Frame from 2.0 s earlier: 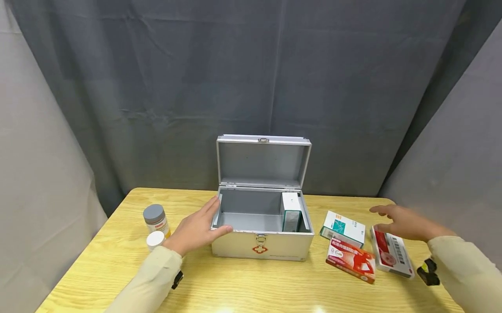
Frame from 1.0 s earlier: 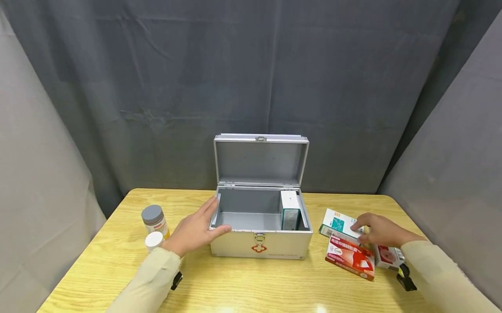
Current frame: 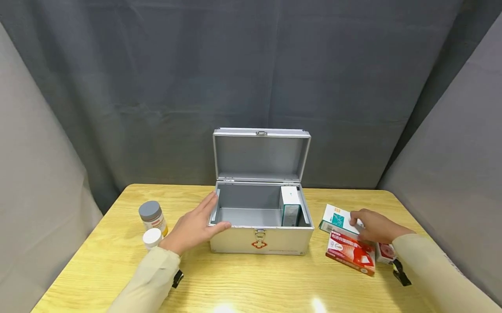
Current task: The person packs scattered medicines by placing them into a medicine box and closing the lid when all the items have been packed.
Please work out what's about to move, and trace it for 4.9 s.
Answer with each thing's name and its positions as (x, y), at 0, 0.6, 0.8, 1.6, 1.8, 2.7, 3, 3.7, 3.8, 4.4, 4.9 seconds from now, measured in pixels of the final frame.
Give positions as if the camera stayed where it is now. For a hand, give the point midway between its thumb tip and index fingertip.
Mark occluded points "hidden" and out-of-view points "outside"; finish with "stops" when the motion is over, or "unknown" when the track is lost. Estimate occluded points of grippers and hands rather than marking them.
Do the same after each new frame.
right hand: (358, 230) (359, 229) (359, 228) (356, 227) (354, 223) (348, 210) (344, 207) (335, 206) (335, 207) (340, 207) (340, 210)

